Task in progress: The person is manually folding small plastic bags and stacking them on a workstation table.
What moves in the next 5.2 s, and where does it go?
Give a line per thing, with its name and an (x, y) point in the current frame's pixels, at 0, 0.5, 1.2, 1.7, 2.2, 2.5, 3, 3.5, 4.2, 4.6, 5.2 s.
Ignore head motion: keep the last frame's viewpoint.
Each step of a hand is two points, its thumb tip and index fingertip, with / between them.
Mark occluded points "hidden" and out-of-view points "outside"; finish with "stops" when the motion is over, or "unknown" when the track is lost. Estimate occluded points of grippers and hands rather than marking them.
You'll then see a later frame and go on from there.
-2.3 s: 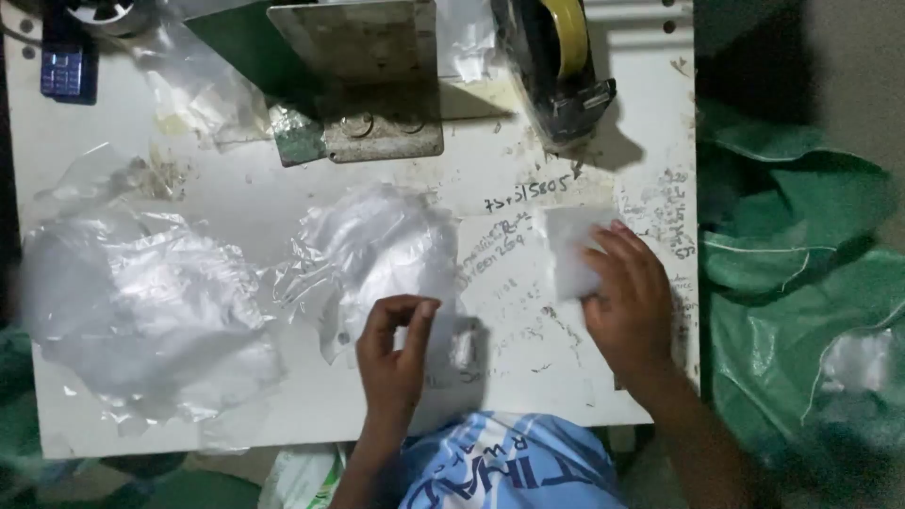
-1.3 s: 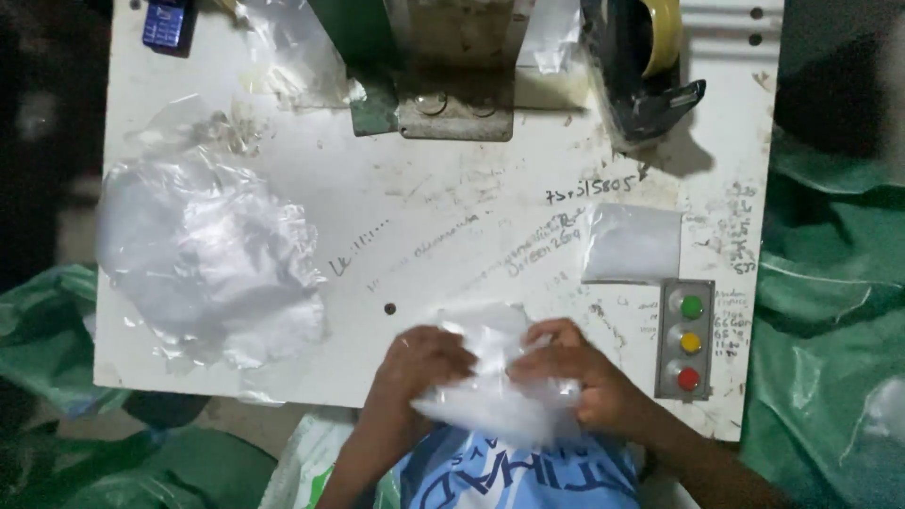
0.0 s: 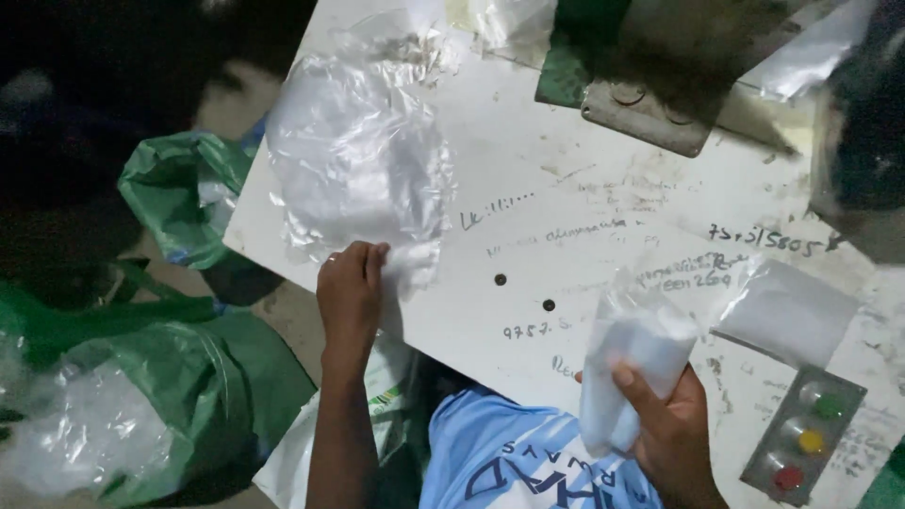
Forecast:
stack of clear plastic bags: (633, 368) (574, 366) (624, 371) (641, 309) (633, 308) (610, 319) (621, 367) (609, 359) (610, 383) (625, 315) (640, 316)
single clear plastic bag: (400, 269) (508, 302) (589, 317) hidden hidden hidden hidden hidden hidden hidden hidden
left hand: (376, 249)/(383, 257) (538, 344)/(522, 335) (622, 350)/(612, 340) (621, 351)/(616, 330) (614, 341)/(610, 310) (595, 313)/(599, 265) (605, 346)/(608, 341) (586, 331)/(597, 322) (590, 360)/(584, 354) (592, 338)/(594, 342) (611, 344)/(616, 353)
right hand: (619, 370)/(622, 340) (561, 371)/(566, 334) (613, 343)/(644, 295) (698, 326)/(680, 304) (635, 328)/(627, 305) (575, 398)/(576, 346) (605, 384)/(660, 314) (598, 378)/(634, 330) (629, 357)/(627, 331) outside outside

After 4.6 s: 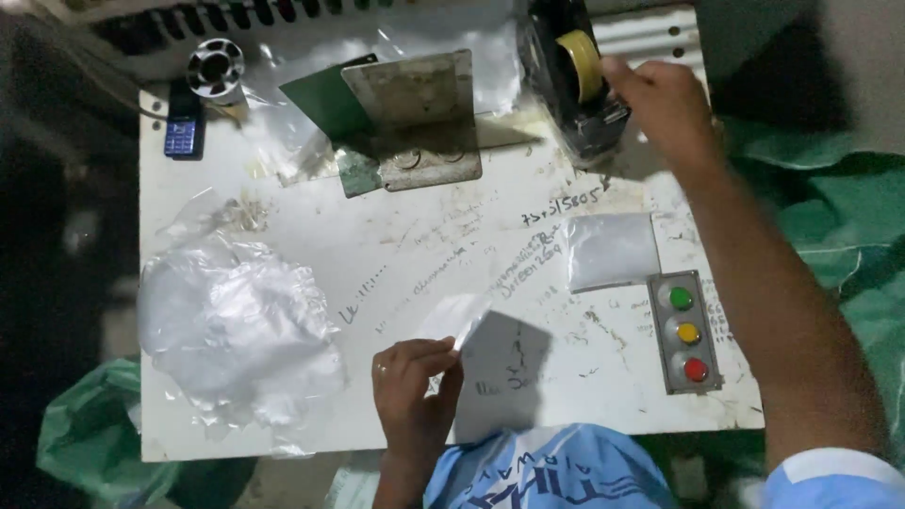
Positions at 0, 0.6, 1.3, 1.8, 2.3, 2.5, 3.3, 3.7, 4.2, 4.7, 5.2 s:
folded packet of clear plastic bags: (612, 250) (612, 250) (612, 250) (614, 272) (777, 189) hidden hidden hidden hidden hidden hidden
stack of clear plastic bags: (452, 328) (472, 318) (550, 345) (587, 237) (797, 181) hidden hidden hidden hidden hidden hidden
left hand: (458, 355)/(451, 359) (482, 349)/(479, 356) (516, 336)/(502, 335) (526, 335)/(525, 326) (520, 333)/(518, 327) (519, 332)/(515, 326) (515, 333)/(510, 313) (476, 331)/(471, 314) (487, 322)/(481, 304) stops
right hand: (608, 65)/(613, 98) (649, 136)/(658, 144) (537, 329)/(552, 283) (588, 256)/(595, 199) (792, 177)/(826, 182) (816, 195)/(844, 184) (472, 348)/(465, 335) (481, 337)/(470, 328) (485, 324)/(477, 332) stops

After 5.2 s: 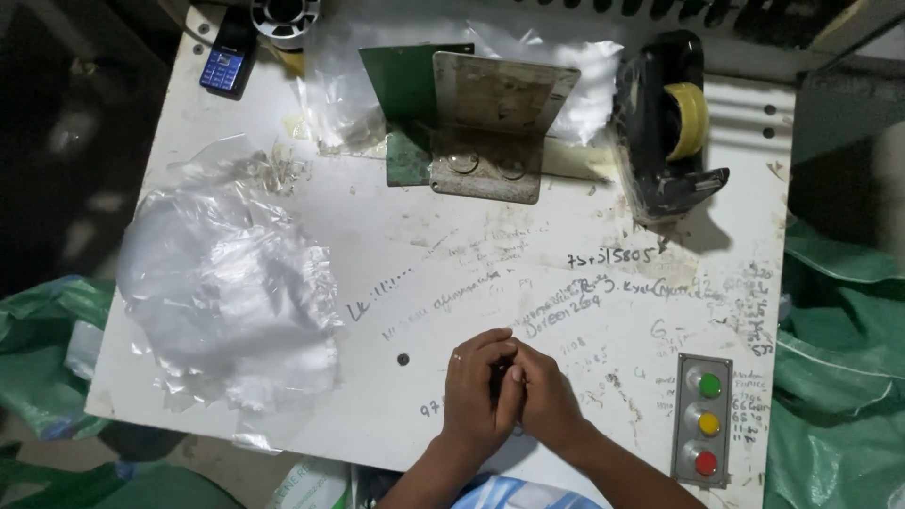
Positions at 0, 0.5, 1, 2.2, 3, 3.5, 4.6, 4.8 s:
stack of clear plastic bags: hidden hidden hidden hidden (657, 285) outside (505, 457) (544, 420)
stack of clear plastic bags: hidden hidden hidden hidden (479, 328) (457, 305) stops
left hand: (513, 368)/(510, 347) (511, 369)/(510, 346) (512, 369)/(509, 348) (363, 32)/(323, 79) (459, 296)/(440, 254) outside (472, 435)/(478, 385) (381, 382)/(379, 380)
right hand: (506, 366)/(496, 373) (506, 364)/(492, 369) (505, 366)/(497, 373) (576, 47)/(583, 76) (652, 289)/(682, 252) outside (503, 462)/(510, 407) (531, 414)/(539, 374)

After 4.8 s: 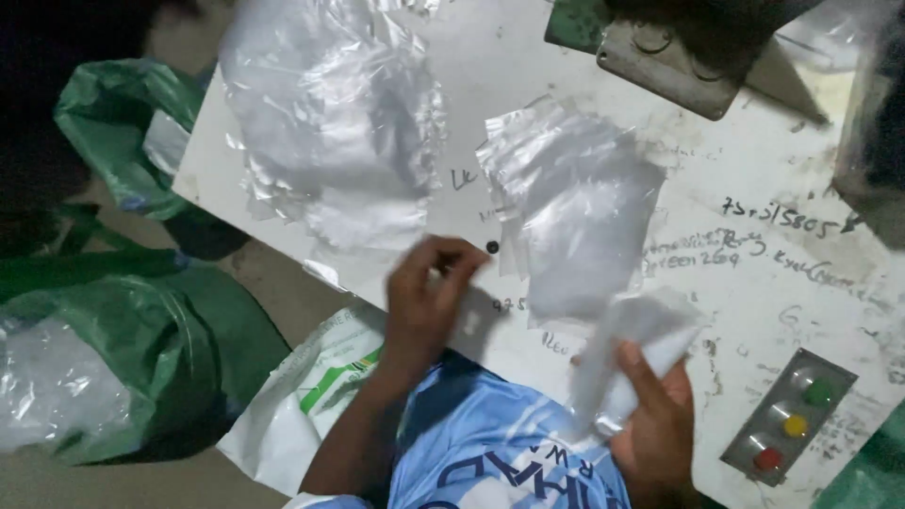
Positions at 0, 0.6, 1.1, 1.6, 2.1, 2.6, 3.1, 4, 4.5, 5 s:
stack of clear plastic bags: (633, 361) (748, 306) (687, 348) (743, 332) (603, 355) (585, 371) (664, 307) (706, 316) (681, 334) (686, 339)
single clear plastic bag: hidden (425, 228) (484, 228) (478, 232) (571, 291) hidden hidden hidden hidden hidden
left hand: (483, 259)/(479, 256) (398, 242)/(405, 213) (452, 205)/(483, 236) (438, 248)/(429, 246) (556, 256)/(558, 294) (615, 304)/(604, 313) (653, 315)/(649, 297) (694, 367)/(722, 314) (687, 327)/(736, 284) (681, 337)/(694, 325)
right hand: (629, 350)/(640, 314) (744, 301)/(758, 283) (683, 332)/(680, 309) (729, 316)/(751, 291) (592, 344)/(602, 316) (594, 346)/(586, 317) (676, 342)/(654, 328) (698, 351)/(727, 301) (610, 411)/(634, 361) (666, 406)/(684, 370)

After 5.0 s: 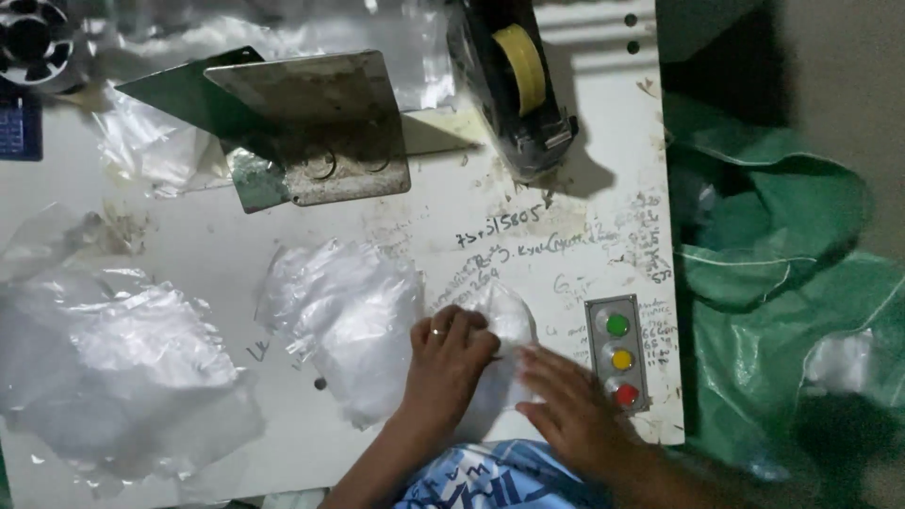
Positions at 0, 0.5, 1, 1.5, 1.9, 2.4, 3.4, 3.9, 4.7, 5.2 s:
stack of clear plastic bags: (498, 353) (491, 406) (489, 397) (464, 298) (460, 292) (461, 287) (466, 285) (528, 340) (541, 253) (541, 253)
stack of clear plastic bags: (346, 325) (346, 325) (346, 325) (346, 325) (346, 325) (346, 325) (346, 325) (346, 325) (359, 334) (428, 474)
left hand: (489, 358)/(488, 346) (476, 384)/(468, 370) (466, 390)/(461, 389) (480, 339)/(478, 349) (485, 338)/(485, 341) (484, 338)/(485, 341) (492, 337)/(491, 338) (504, 359)/(485, 362) (349, 317)/(275, 312) (401, 496)/(406, 478)
right hand: (521, 412)/(516, 374) (501, 399)/(494, 371) (528, 346)/(525, 330) (566, 136)/(569, 182) (566, 164)/(574, 187) (575, 164)/(569, 205) (568, 281)/(555, 309) (523, 332)/(561, 311) (406, 440)/(383, 372) (464, 487)/(469, 475)

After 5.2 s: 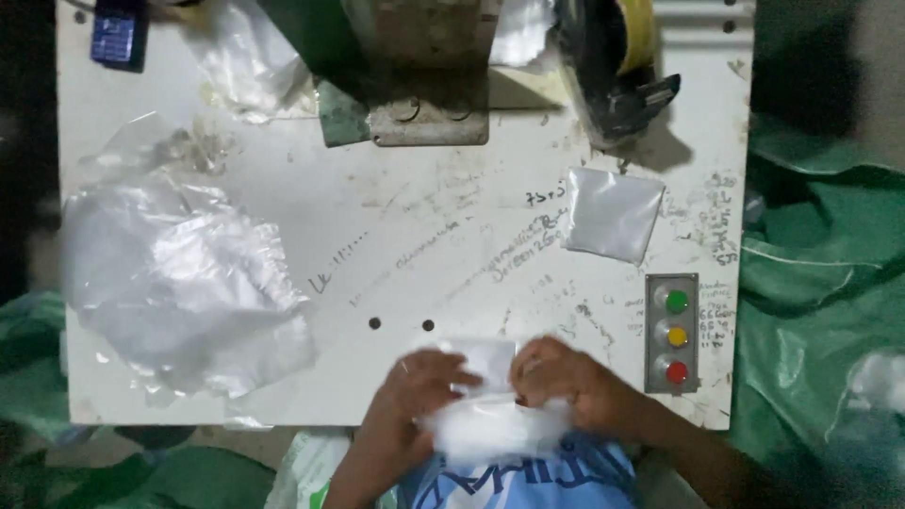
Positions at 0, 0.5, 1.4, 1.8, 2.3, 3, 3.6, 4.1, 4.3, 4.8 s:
stack of clear plastic bags: (492, 403) (478, 353) (492, 348) (444, 361) (463, 374) (475, 281) (420, 260) (419, 260) (410, 273) (435, 298)
single clear plastic bag: hidden hidden (284, 353) (411, 376) hidden hidden hidden hidden hidden hidden
left hand: (467, 419)/(471, 403) (452, 350)/(417, 316) (258, 357)/(254, 349) (391, 332)/(424, 343) (435, 312)/(432, 331) (477, 331)/(468, 314) (435, 292)/(406, 242) (425, 298)/(386, 255) (432, 323)/(386, 280) (430, 276)/(413, 246)
right hand: (525, 420)/(527, 413) (506, 355)/(502, 331) (478, 350)/(486, 320) (436, 361)/(442, 351) (446, 372)/(439, 321) (534, 288)/(532, 255) (467, 254)/(475, 225) (455, 271)/(452, 204) (438, 285)/(422, 242) (450, 394)/(428, 350)

